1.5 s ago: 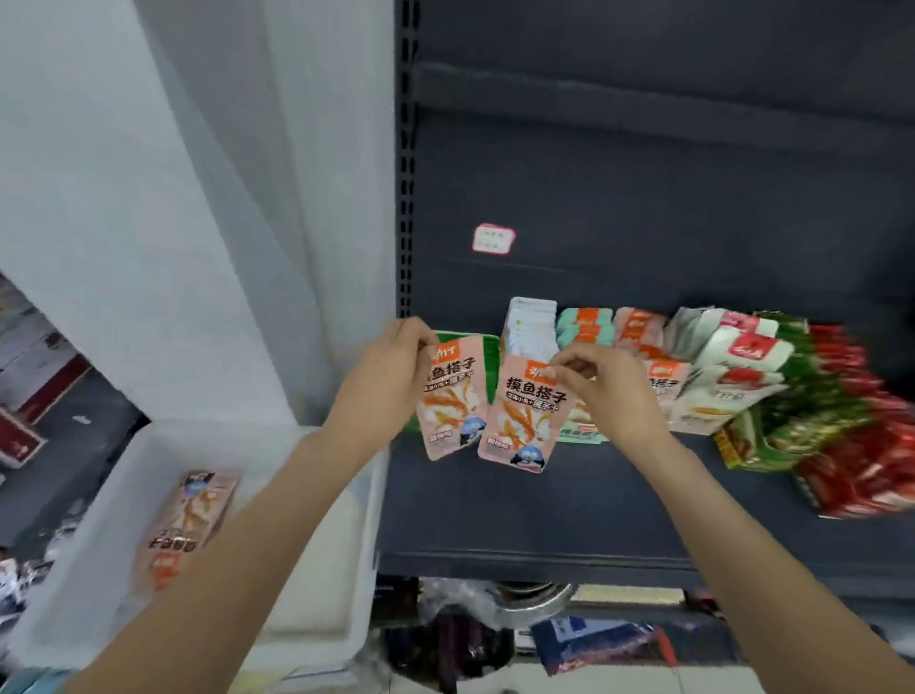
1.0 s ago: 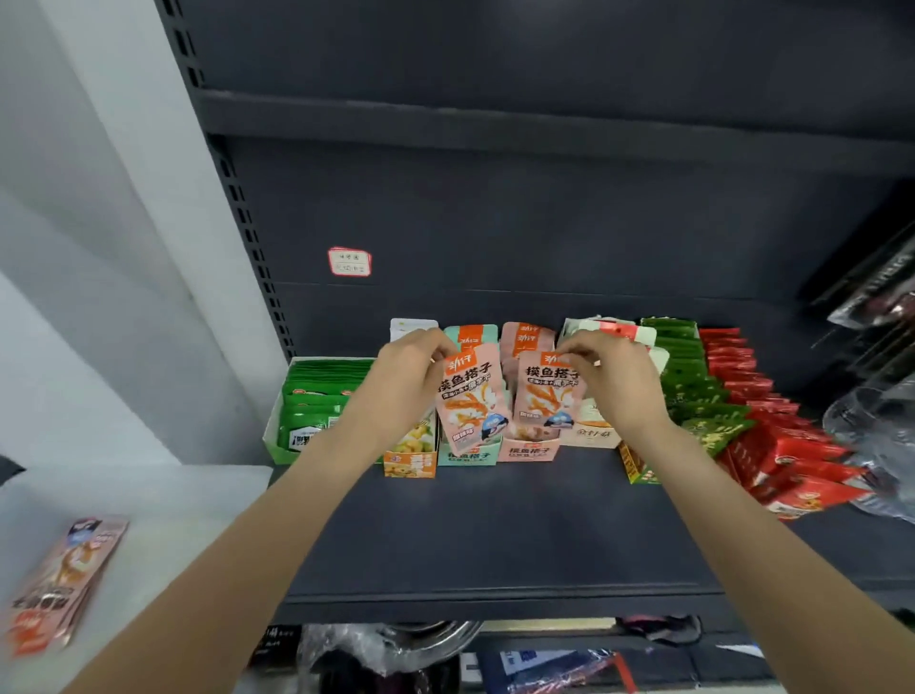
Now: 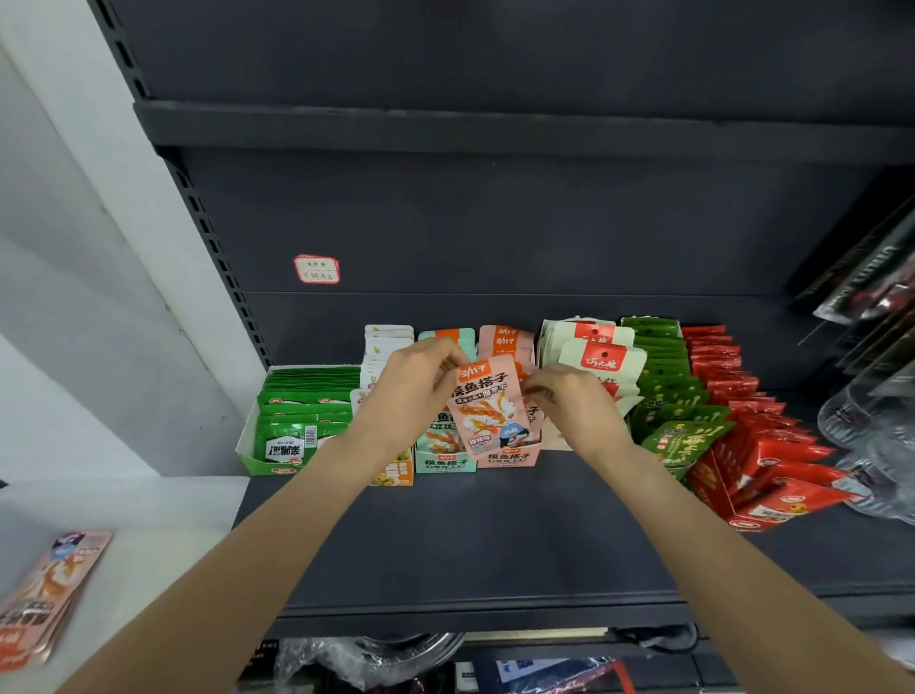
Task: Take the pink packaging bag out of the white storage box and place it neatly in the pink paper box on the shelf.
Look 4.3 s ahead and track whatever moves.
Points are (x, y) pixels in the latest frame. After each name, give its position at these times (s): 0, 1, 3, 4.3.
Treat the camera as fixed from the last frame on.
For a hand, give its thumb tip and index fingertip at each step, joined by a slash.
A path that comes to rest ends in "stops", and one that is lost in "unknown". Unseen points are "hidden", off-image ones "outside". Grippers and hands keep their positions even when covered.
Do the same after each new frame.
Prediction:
pink snack packet: (489, 405) (512, 417) hidden hidden
small stack of pink snack packets: (47, 594) (47, 594) (101, 583) (359, 429)
left hand: (456, 366)/(465, 361) (505, 392)/(517, 377) (17, 652)/(55, 603) (297, 429)/(299, 419)
right hand: (532, 390)/(519, 382) (537, 398)/(529, 396) (86, 592)/(96, 583) (384, 407)/(376, 395)

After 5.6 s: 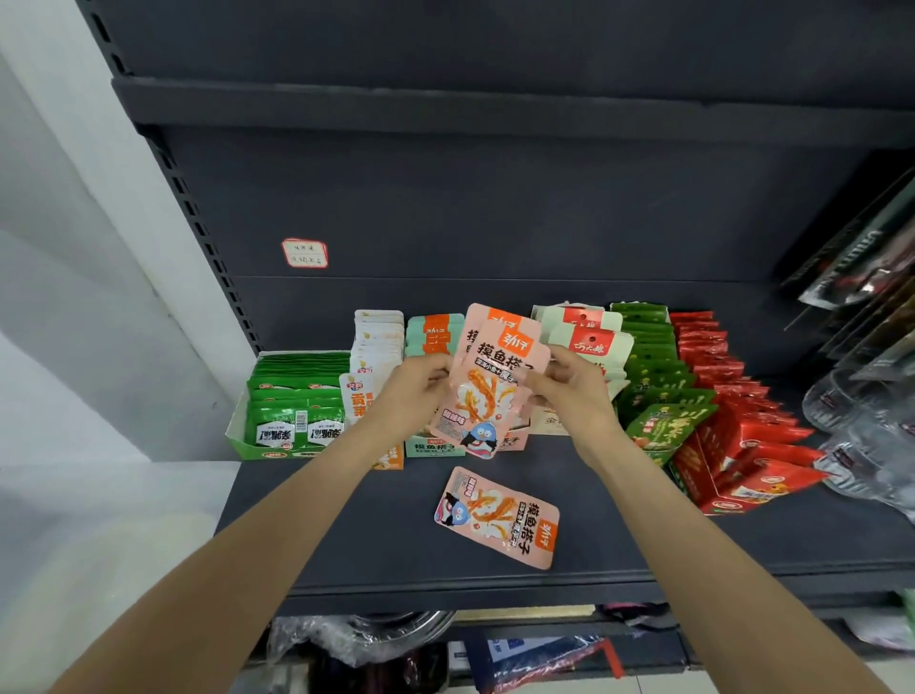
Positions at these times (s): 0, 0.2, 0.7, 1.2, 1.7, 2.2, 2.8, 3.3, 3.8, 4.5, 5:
small stack of pink snack packets: (490, 379) (517, 363) (550, 294) (528, 299) (512, 345) (495, 358) (496, 366) hidden hidden hidden hidden
pink snack packet: (496, 517) (496, 517) (496, 517) (496, 517) (496, 517) (496, 517) (496, 517) (486, 512) (488, 474) (543, 323) (501, 354)
left hand: (450, 380)/(471, 376) (469, 366)/(476, 340) (477, 395)/(492, 372) (475, 402)/(491, 382) (477, 401)/(486, 371) (475, 399)/(487, 369) (476, 394)/(484, 357) (447, 506)/(439, 465) (422, 470)/(426, 463) (487, 405)/(487, 357) (471, 399)/(486, 368)
right hand: (517, 368)/(521, 349) (543, 350)/(542, 339) (577, 297)/(580, 294) (556, 298)/(557, 291) (535, 343)/(518, 301) (524, 356)/(491, 335) (514, 359)/(502, 340) (502, 524)/(516, 475) (532, 476)/(538, 464) (573, 305)/(566, 297) (540, 336)/(493, 316)

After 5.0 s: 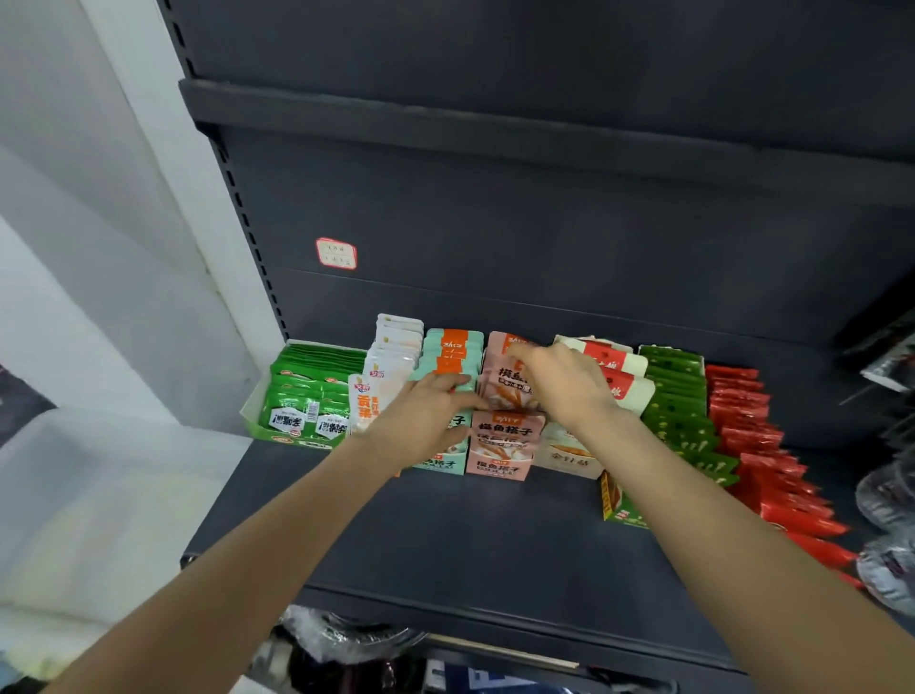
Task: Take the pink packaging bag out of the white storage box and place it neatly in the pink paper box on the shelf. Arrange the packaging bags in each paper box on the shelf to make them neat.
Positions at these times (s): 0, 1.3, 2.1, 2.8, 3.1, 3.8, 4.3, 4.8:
bunch of white snack packets: (386, 365) (391, 385) (399, 387) (400, 400) (399, 404) (402, 391) (398, 397) (398, 397)
left hand: (470, 421)/(492, 391) (347, 395)/(359, 332) (359, 396)/(377, 367) (359, 390)/(363, 382) (358, 389)/(367, 372) (364, 367)/(378, 331) (357, 372)/(378, 336) (355, 373)/(378, 346)
right hand: (552, 369)/(507, 341) (362, 386)/(383, 320) (381, 358)/(393, 322) (404, 343)/(406, 340) (407, 353)/(405, 338) (419, 342)/(427, 315) (387, 340)/(381, 331) (406, 319)/(403, 305)

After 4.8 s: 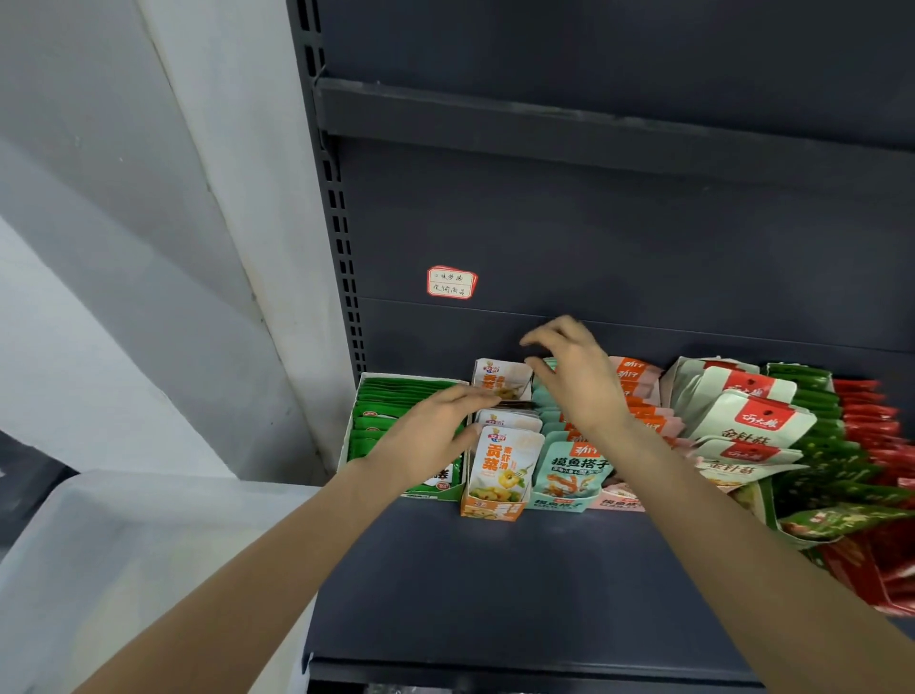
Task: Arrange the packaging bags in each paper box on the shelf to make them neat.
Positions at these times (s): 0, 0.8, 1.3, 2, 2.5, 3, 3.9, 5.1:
left hand: (480, 420)/(499, 386) (492, 436)/(503, 392) (488, 418)/(491, 373) (479, 440)/(482, 375) (485, 428)/(477, 400) (490, 429)/(489, 412) (491, 416)/(482, 361) (457, 445)/(497, 380)
right hand: (531, 354)/(522, 336) (527, 346)/(517, 343) (537, 359)/(527, 337) (519, 379)/(509, 369) (521, 372)/(505, 364) (533, 372)/(508, 369) (527, 388)/(521, 356) (546, 417)/(528, 388)

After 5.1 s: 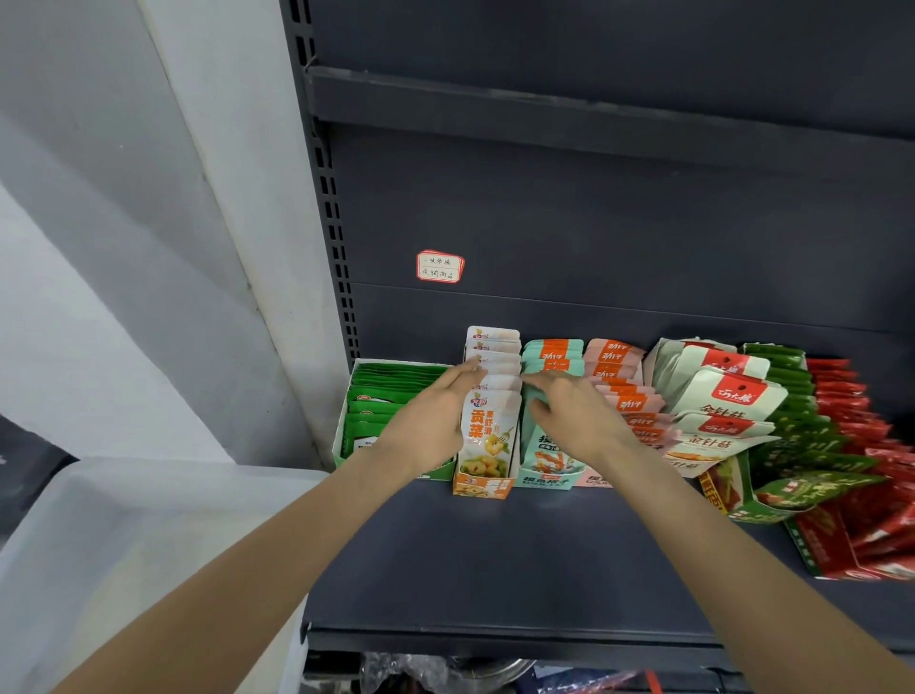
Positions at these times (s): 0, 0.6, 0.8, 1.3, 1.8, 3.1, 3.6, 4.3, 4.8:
bunch of white snack packets: (490, 403) (490, 402) (494, 402) (495, 354) stops
bunch of teal snack packets: (548, 446) (548, 446) (548, 446) (596, 398) (614, 406) (591, 399) (579, 403) (574, 406) (571, 410)
left hand: (447, 423)/(485, 361) (458, 404)/(483, 331) (482, 384)/(497, 328) (526, 371)/(529, 330) (524, 374)/(536, 341) (523, 390)/(548, 388) (521, 384)/(546, 380) (541, 397)/(541, 357) (552, 417)/(549, 380)
right hand: (532, 395)/(515, 368) (506, 393)/(502, 341) (554, 375)/(543, 335) (575, 363)/(570, 331) (574, 389)/(565, 376) (580, 342)/(567, 339) (583, 366)/(575, 354) (581, 377)/(566, 373) (588, 380)/(568, 359)

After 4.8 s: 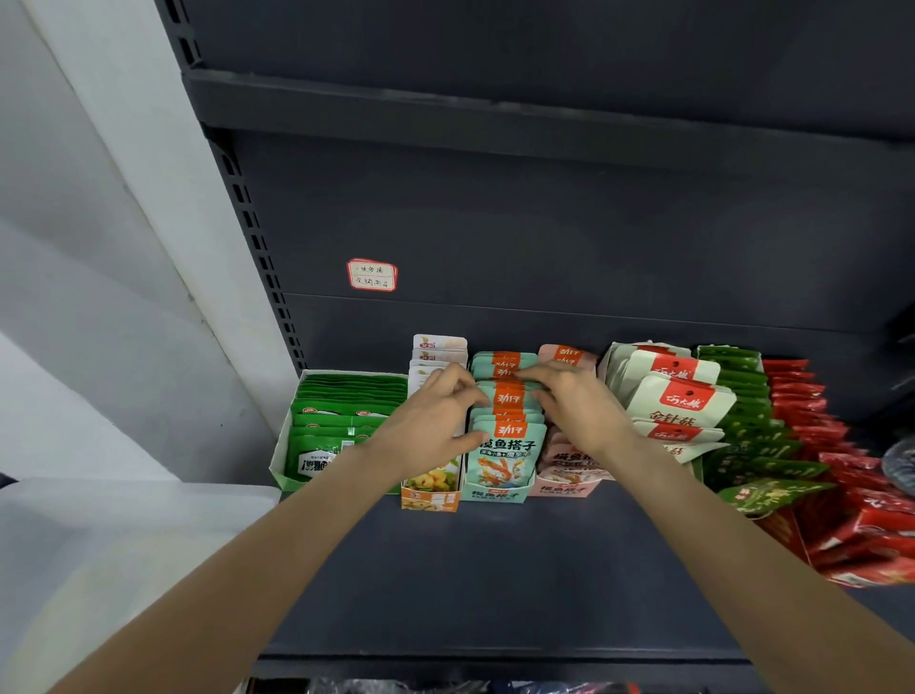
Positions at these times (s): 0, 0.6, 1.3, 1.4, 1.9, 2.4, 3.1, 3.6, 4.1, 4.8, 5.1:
left hand: (492, 428)/(492, 390) (485, 448)/(484, 429) (468, 433)/(501, 363) (475, 441)/(495, 355) (506, 415)/(496, 344) (552, 402)/(553, 349) (561, 392)/(561, 348) (564, 391)/(558, 362) (556, 377)/(558, 375) (561, 388)/(565, 369) (564, 382)/(563, 378)
right hand: (533, 389)/(515, 366) (521, 406)/(508, 398) (532, 436)/(520, 368) (520, 437)/(517, 362) (509, 438)/(515, 357) (599, 391)/(599, 355) (604, 388)/(620, 332) (604, 389)/(614, 341) stops

